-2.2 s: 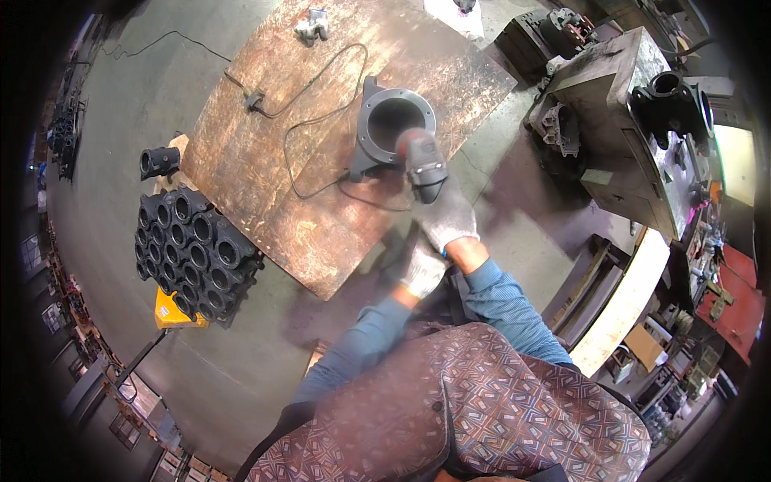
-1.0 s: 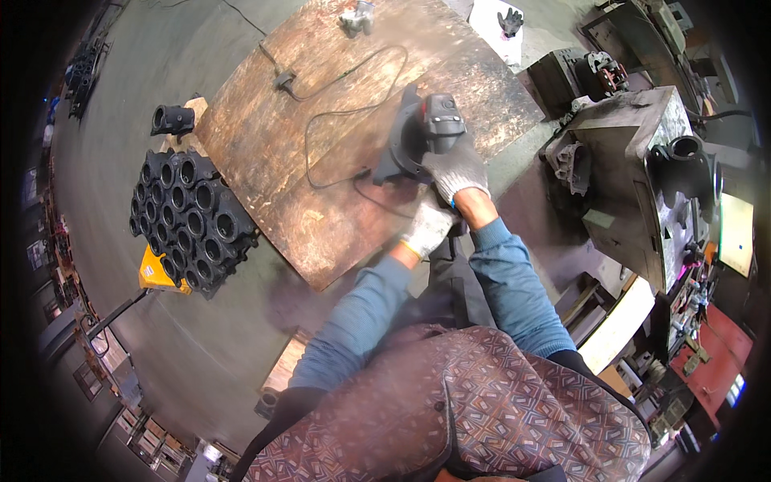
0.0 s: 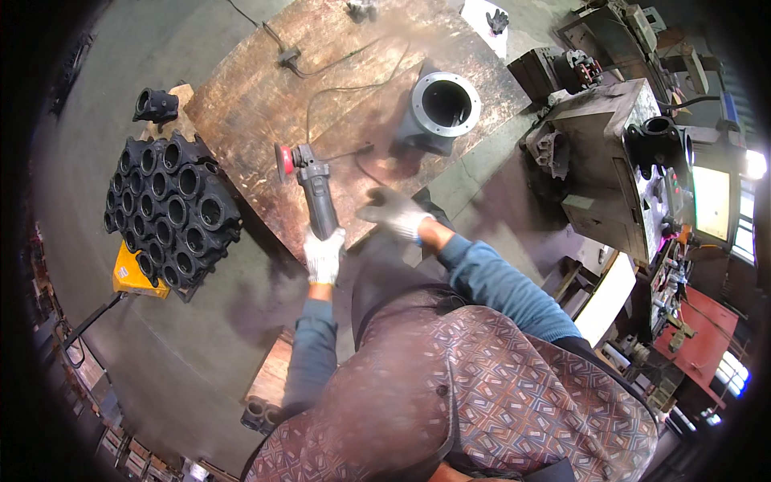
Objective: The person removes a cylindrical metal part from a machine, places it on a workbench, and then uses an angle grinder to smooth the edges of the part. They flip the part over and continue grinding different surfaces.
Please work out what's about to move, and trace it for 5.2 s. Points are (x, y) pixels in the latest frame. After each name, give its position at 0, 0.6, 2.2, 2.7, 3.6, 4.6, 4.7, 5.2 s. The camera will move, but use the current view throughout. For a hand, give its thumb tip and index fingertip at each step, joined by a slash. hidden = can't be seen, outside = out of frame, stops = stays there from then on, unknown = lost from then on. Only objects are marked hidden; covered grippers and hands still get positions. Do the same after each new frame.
angle grinder with red wheel: (314, 189) (288, 189) (300, 194) (300, 194) (300, 194) (300, 194) (295, 196) (284, 197)
dark cylindrical metal housing: (438, 112) (438, 112) (435, 115) (434, 109) (448, 126) (459, 123) stops
left hand: (341, 228)/(330, 226) (317, 217)/(293, 220) (410, 171)/(414, 167) (405, 162)/(410, 167) (476, 145)/(474, 139) (362, 182)/(350, 178) (325, 216)/(302, 218) (306, 217)/(287, 223)
right hand: (358, 213)/(372, 193) (474, 220)/(474, 222) (454, 80)/(447, 87) (435, 69)/(430, 79) (461, 93)/(452, 92) (521, 151)/(509, 155) (515, 171)/(505, 174) (472, 229)/(467, 230)

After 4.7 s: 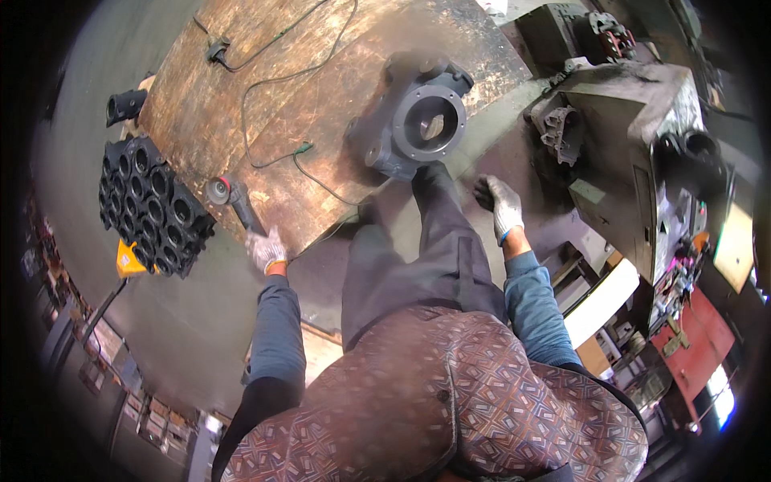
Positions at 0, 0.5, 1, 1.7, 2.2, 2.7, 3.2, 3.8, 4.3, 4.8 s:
angle grinder with red wheel: (241, 206) (242, 195) (336, 263) (462, 215) (469, 208) (451, 174) (448, 153) (443, 142) (419, 143) (428, 157)
left hand: (272, 224)/(250, 227) (265, 214)/(248, 220) (343, 312)/(335, 293) (448, 270)/(446, 247) (449, 263)/(432, 238) (440, 241)/(428, 206) (444, 221)/(428, 188) (441, 214)/(425, 184) (432, 214)/(416, 188) (439, 223)/(424, 194)
right hand: (492, 178)/(481, 177) (426, 248)/(426, 243) (352, 289)/(349, 261) (446, 215)/(445, 211) (463, 198)/(460, 199) (436, 177)/(456, 176) (437, 161)/(452, 161) (429, 154)/(444, 149) (408, 157)/(427, 148) (408, 168)/(426, 160)

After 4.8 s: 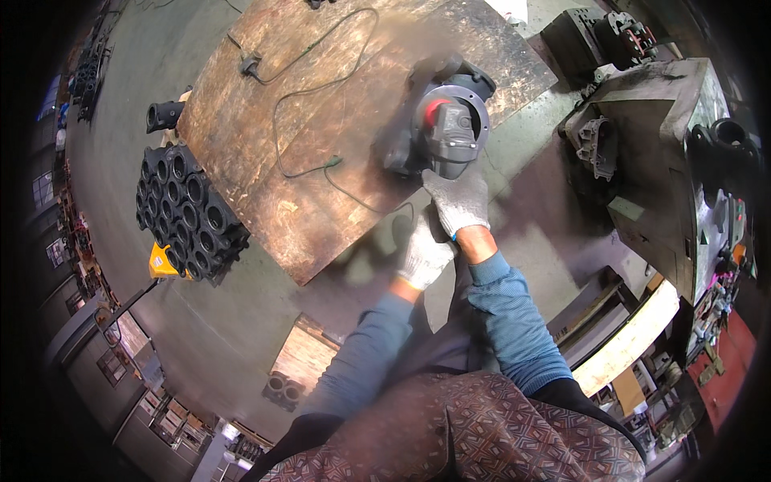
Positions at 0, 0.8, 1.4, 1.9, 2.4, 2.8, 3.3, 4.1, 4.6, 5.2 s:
angle grinder with red wheel: (451, 160) (449, 165) (448, 190) (445, 218) (488, 202) (483, 206) (496, 185) (473, 148) (449, 258) (260, 228)
left hand: (464, 233)/(449, 202) (463, 244)/(450, 209) (461, 261)/(444, 224) (451, 274)/(435, 242) (465, 269)/(452, 232) (465, 273)/(453, 236) (471, 257)/(460, 223) (469, 236)/(454, 203) (444, 316)/(422, 276) (291, 241)/(278, 238)
right hand: (428, 171)/(449, 165) (428, 180)/(453, 170) (429, 200)/(458, 191) (422, 221)/(448, 209) (460, 212)/(484, 205) (460, 211)/(482, 204) (468, 187)/(483, 187) (448, 168)/(467, 161) (430, 253)/(438, 239) (449, 274)/(458, 265)

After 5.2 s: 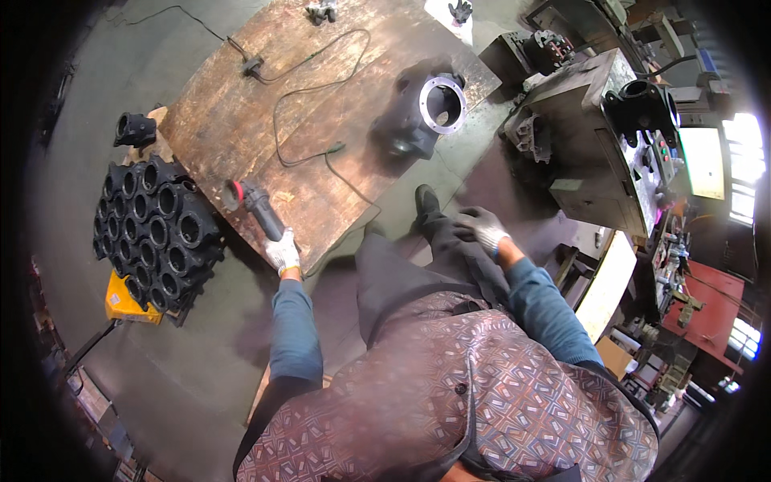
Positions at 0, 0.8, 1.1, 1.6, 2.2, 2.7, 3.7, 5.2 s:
angle grinder with red wheel: (261, 211) (268, 215) (267, 215) (275, 211) (275, 211) (275, 211) (275, 211) (420, 189)
dark cylindrical metal housing: (425, 113) (425, 113) (425, 113) (425, 113) (425, 113) (422, 110) (411, 109) (414, 100)
left hand: (289, 229)/(273, 229) (295, 231)/(274, 241) (296, 237)/(289, 244) (357, 179)/(367, 185) (386, 175)/(359, 168) (370, 146)/(385, 156) (346, 150)/(352, 153) (422, 239)/(415, 227)
right hand: (457, 215)/(458, 215) (506, 213)/(504, 215) (503, 187)/(499, 192) (493, 116)/(488, 119) (477, 85)/(473, 89) (417, 69)/(424, 80) (448, 81)/(442, 90) (417, 194)/(407, 188)

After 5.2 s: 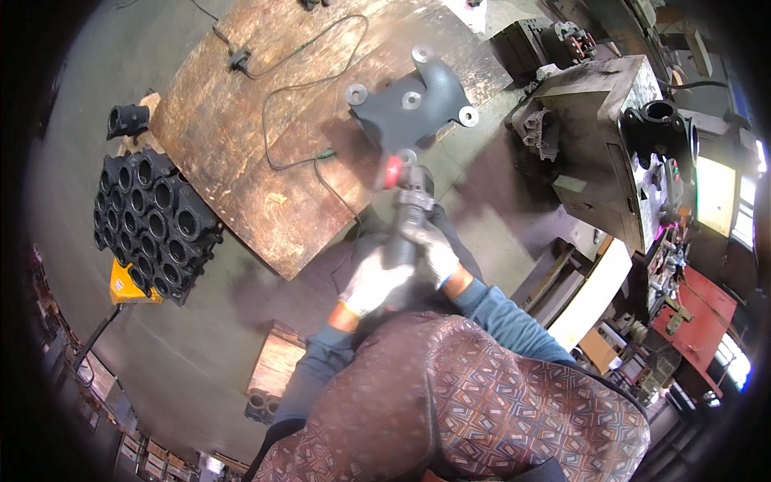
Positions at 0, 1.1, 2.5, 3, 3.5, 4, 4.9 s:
angle grinder with red wheel: (410, 214) (479, 176) (465, 158) (471, 167) (472, 168) (473, 154) (431, 211)
left hand: (407, 268)/(402, 251) (483, 233)/(467, 210) (469, 230)/(452, 207) (478, 224)/(458, 199) (481, 228)/(460, 199) (487, 221)/(461, 199) (458, 267)/(434, 247)
right hand: (404, 228)/(396, 215) (471, 179)/(490, 172) (463, 164)/(481, 157) (465, 165)/(483, 158) (466, 166)/(484, 160) (466, 161)/(486, 155) (417, 218)/(436, 201)

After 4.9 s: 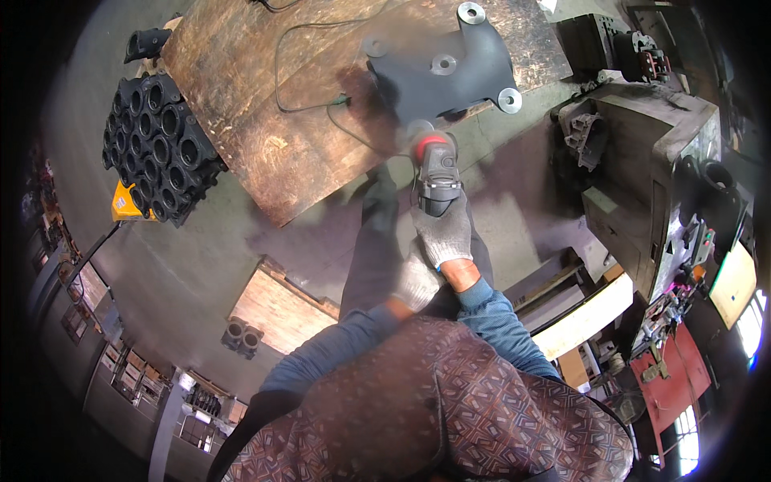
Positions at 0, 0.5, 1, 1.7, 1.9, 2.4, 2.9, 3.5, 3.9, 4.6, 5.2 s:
angle grinder with red wheel: (437, 196) (427, 183) (447, 151) (413, 73) (421, 78) (405, 73) (451, 80) (404, 71) (423, 77) (507, 57) (467, 50)
left hand: (451, 264)/(432, 234) (425, 242)/(432, 226) (437, 220)/(439, 192) (417, 131)/(434, 121) (442, 139)/(443, 127) (415, 139)/(436, 124) (440, 140)/(469, 133) (436, 134)/(437, 122) (424, 139)/(442, 132) (516, 122)/(504, 113) (471, 124)/(465, 110)
right hand: (417, 204)/(445, 187) (401, 193)/(436, 180) (410, 162)/(456, 151) (387, 90)/(425, 77) (385, 89)/(424, 77) (380, 92)/(416, 78) (419, 93)/(457, 85) (387, 88)/(417, 74) (399, 85)/(432, 70) (483, 59)/(511, 61) (460, 51)/(479, 39)

